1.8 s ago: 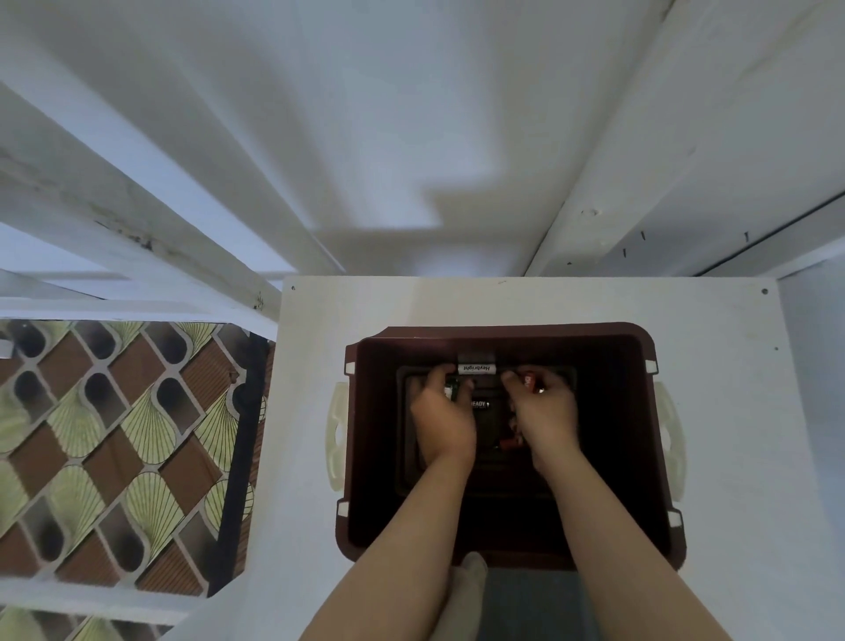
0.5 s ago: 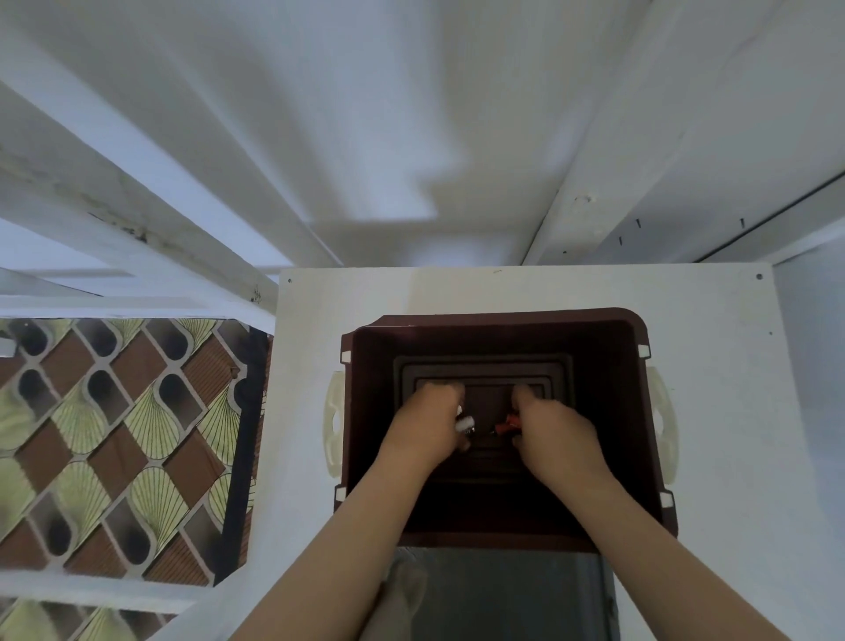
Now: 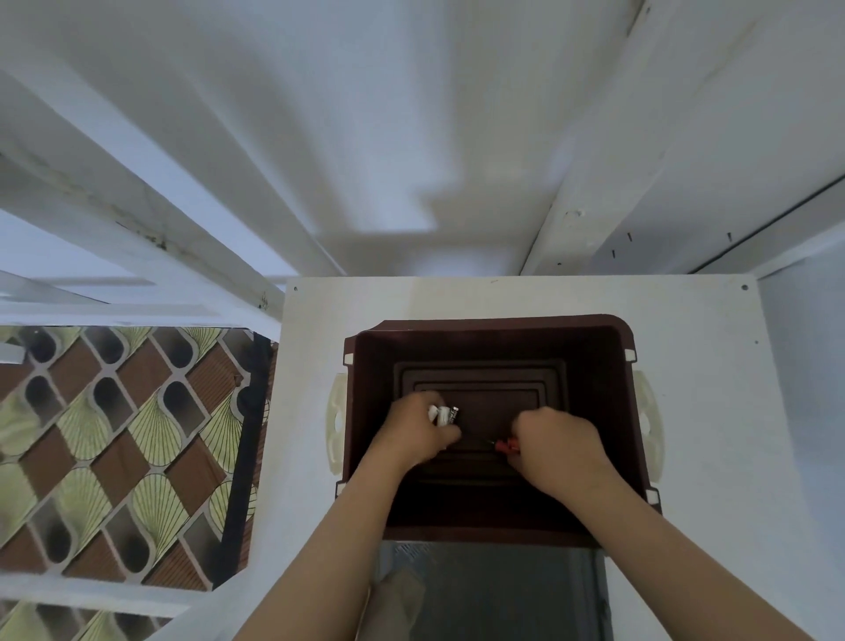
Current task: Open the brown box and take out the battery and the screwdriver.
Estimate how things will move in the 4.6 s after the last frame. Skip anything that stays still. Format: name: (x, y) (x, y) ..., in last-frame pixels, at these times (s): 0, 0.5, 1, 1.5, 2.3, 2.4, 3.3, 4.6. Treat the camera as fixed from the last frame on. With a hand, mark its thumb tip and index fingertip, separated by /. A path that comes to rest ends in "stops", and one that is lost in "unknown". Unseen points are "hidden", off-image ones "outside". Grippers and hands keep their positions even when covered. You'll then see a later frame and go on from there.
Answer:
red-handled screwdriver: (507, 447) (512, 476) outside hidden hidden hidden hidden hidden
bunch of white batteries: (444, 415) (420, 399) (158, 593) hidden hidden hidden hidden hidden
bunch of red batteries: hidden (527, 453) outside hidden hidden hidden hidden hidden
left hand: (454, 431)/(448, 425) (440, 415)/(431, 411) (259, 553)/(234, 557) unknown
right hand: (510, 436)/(516, 431) (501, 453)/(529, 488) outside unknown

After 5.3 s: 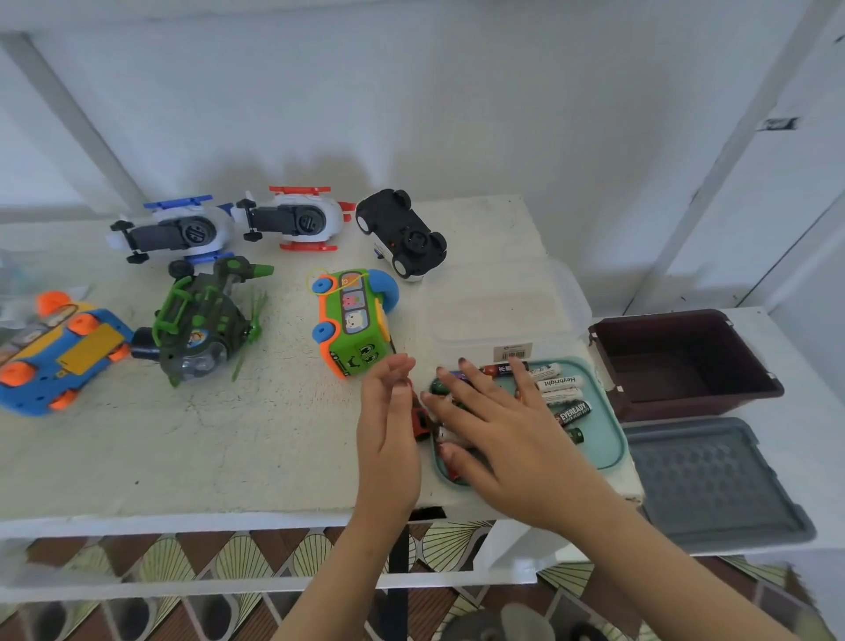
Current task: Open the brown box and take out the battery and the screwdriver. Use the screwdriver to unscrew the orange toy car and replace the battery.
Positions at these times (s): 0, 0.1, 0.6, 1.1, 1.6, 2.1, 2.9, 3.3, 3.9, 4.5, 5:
red-handled screwdriver: (419, 420) (419, 420) (379, 398) (385, 391) (440, 364) (471, 299) (348, 326) (347, 335) (311, 253) (291, 257) (279, 260)
orange and green toy car: (354, 321) (354, 321) (354, 321) (354, 321) (354, 321) (352, 310) (321, 328) (316, 323) (312, 305) stops
left hand: (402, 384)/(412, 359) (406, 384)/(410, 359) (402, 404)/(373, 377) (379, 394)/(371, 388) (449, 376)/(434, 352) (375, 318)/(345, 320) (337, 376)/(283, 299) (337, 368)/(278, 283) (343, 341)/(269, 266) (348, 352)/(288, 277) (345, 350)/(284, 278)
right hand: (441, 440)/(427, 394) (449, 437)/(438, 397) (499, 413)/(496, 374) (526, 404)/(501, 370) (455, 409)/(438, 377) (510, 282)/(490, 293) (306, 330)/(337, 329) (322, 307)/(341, 327) (310, 225)/(329, 201) (301, 243)/(309, 218) (289, 254)/(293, 230)

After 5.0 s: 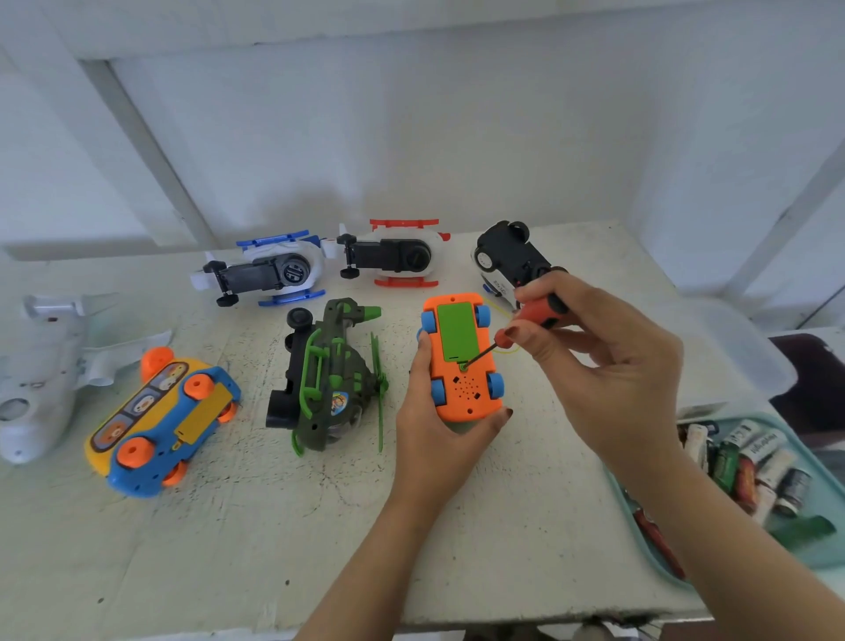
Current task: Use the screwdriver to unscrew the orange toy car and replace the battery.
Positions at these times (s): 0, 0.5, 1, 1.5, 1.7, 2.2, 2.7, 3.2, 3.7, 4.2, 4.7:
red-handled screwdriver: (512, 332) (506, 326) (505, 321) (496, 329) (496, 321) (494, 322) (491, 322) (489, 313) (491, 317) (479, 330) (484, 327)
right hand: (512, 322)/(523, 294) (504, 320)/(510, 258) (503, 302)/(505, 272) (516, 299)/(514, 267) (520, 295)/(503, 244) (498, 281)/(509, 247) (496, 273)/(491, 240) (482, 256)/(480, 226) (488, 254)/(483, 227) (484, 280)/(470, 250) (484, 290)/(481, 243)

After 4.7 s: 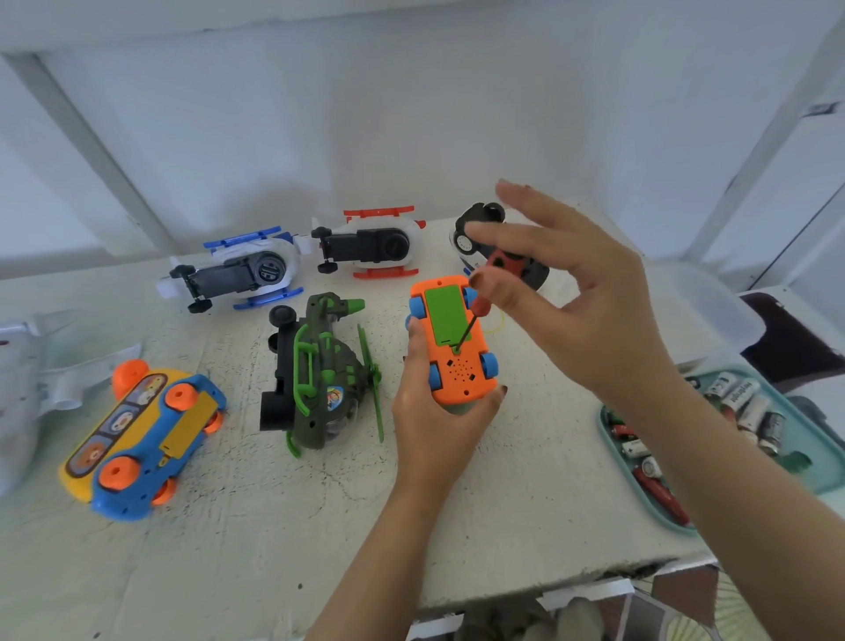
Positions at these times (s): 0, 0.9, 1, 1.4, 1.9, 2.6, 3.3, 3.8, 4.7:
red-handled screwdriver: (483, 300) (496, 298) (503, 296) (540, 291) (521, 296) (469, 364) (461, 373) (446, 393) (447, 387)
orange and green toy car: (452, 340) (457, 347) (461, 352) (472, 369) (467, 380) (451, 408) (435, 415) stops
left hand: (501, 388)/(414, 316) (477, 391)/(417, 336) (477, 400)/(428, 352) (485, 416)/(437, 348) (475, 425)/(428, 358) (472, 459)/(412, 397) (477, 454)/(408, 422) stops
right hand: (482, 262)/(474, 216) (493, 275)/(501, 227) (507, 264)/(511, 225) (559, 236)/(566, 198) (547, 253)/(520, 233) (452, 336)/(443, 281) (438, 370)/(421, 330) (425, 355)/(391, 325) (408, 371)/(391, 332)

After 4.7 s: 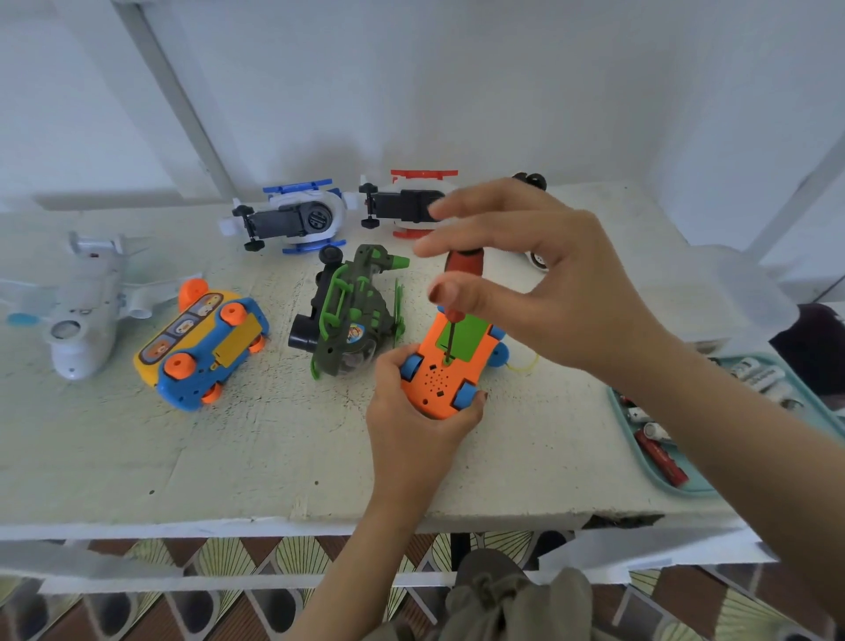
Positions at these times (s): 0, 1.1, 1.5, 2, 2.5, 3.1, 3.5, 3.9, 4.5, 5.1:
red-handled screwdriver: (458, 293) (435, 300) (434, 283) (501, 275) (572, 207) (552, 201) (558, 198) (558, 178) (556, 159) (560, 152)
orange and green toy car: (453, 358) (452, 358) (456, 353) (474, 341) (462, 260) (444, 259) (450, 266) (444, 252) (455, 246) (458, 242)
left hand: (482, 398)/(427, 355) (487, 399)/(432, 359) (487, 402)/(436, 357) (498, 374)/(438, 327) (471, 296)/(428, 228) (462, 294)/(409, 224) (465, 301)/(413, 235) (463, 290)/(408, 220) (473, 280)/(424, 215) (477, 276)/(431, 214)
right hand: (426, 271)/(416, 243) (429, 268)/(378, 228) (404, 272)/(384, 239) (490, 255)/(500, 195) (612, 174)/(646, 108) (601, 168)/(619, 115) (603, 142)/(597, 92) (624, 123)/(599, 88) (595, 89)/(599, 52) (588, 88)/(605, 33)

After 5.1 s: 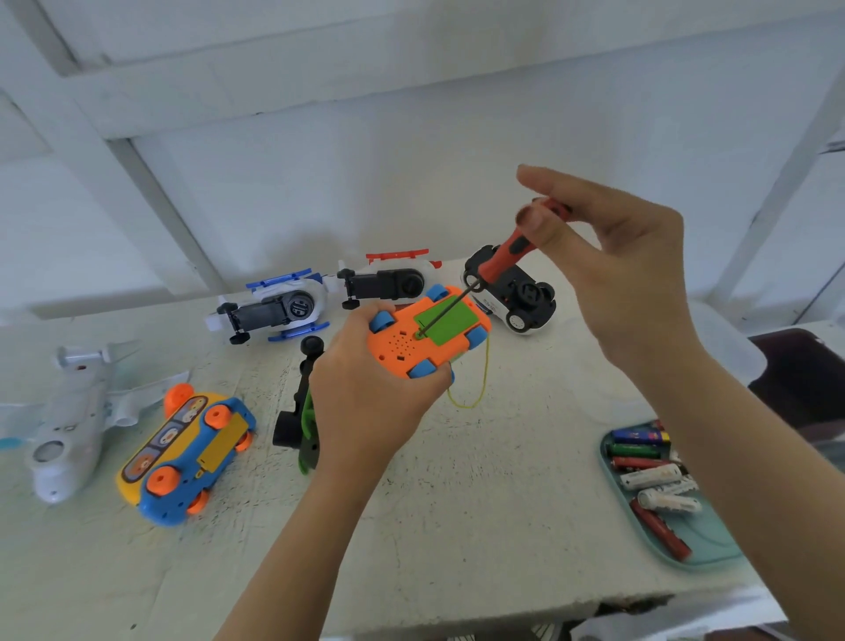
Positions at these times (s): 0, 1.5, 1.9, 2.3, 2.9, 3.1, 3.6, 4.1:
red-handled screwdriver: (502, 260) (505, 304) (493, 310) (532, 338) (512, 350) (523, 341) (504, 369) (513, 299)
orange and green toy car: (428, 333) (465, 391) (458, 388) (435, 367) (439, 357) (463, 362) (479, 416) (455, 405)
left hand: (450, 363)/(399, 310) (474, 424)/(442, 364) (474, 420)/(432, 366) (469, 386)/(404, 355) (502, 401)/(409, 346) (429, 393)/(422, 343) (466, 433)/(465, 324) (468, 439)/(414, 364)
right hand: (517, 207)/(522, 166) (507, 236)/(494, 238) (500, 270)/(492, 247) (542, 293)/(530, 319) (463, 328)/(471, 330) (468, 316)/(485, 313) (436, 354)/(456, 358) (506, 274)/(513, 250)

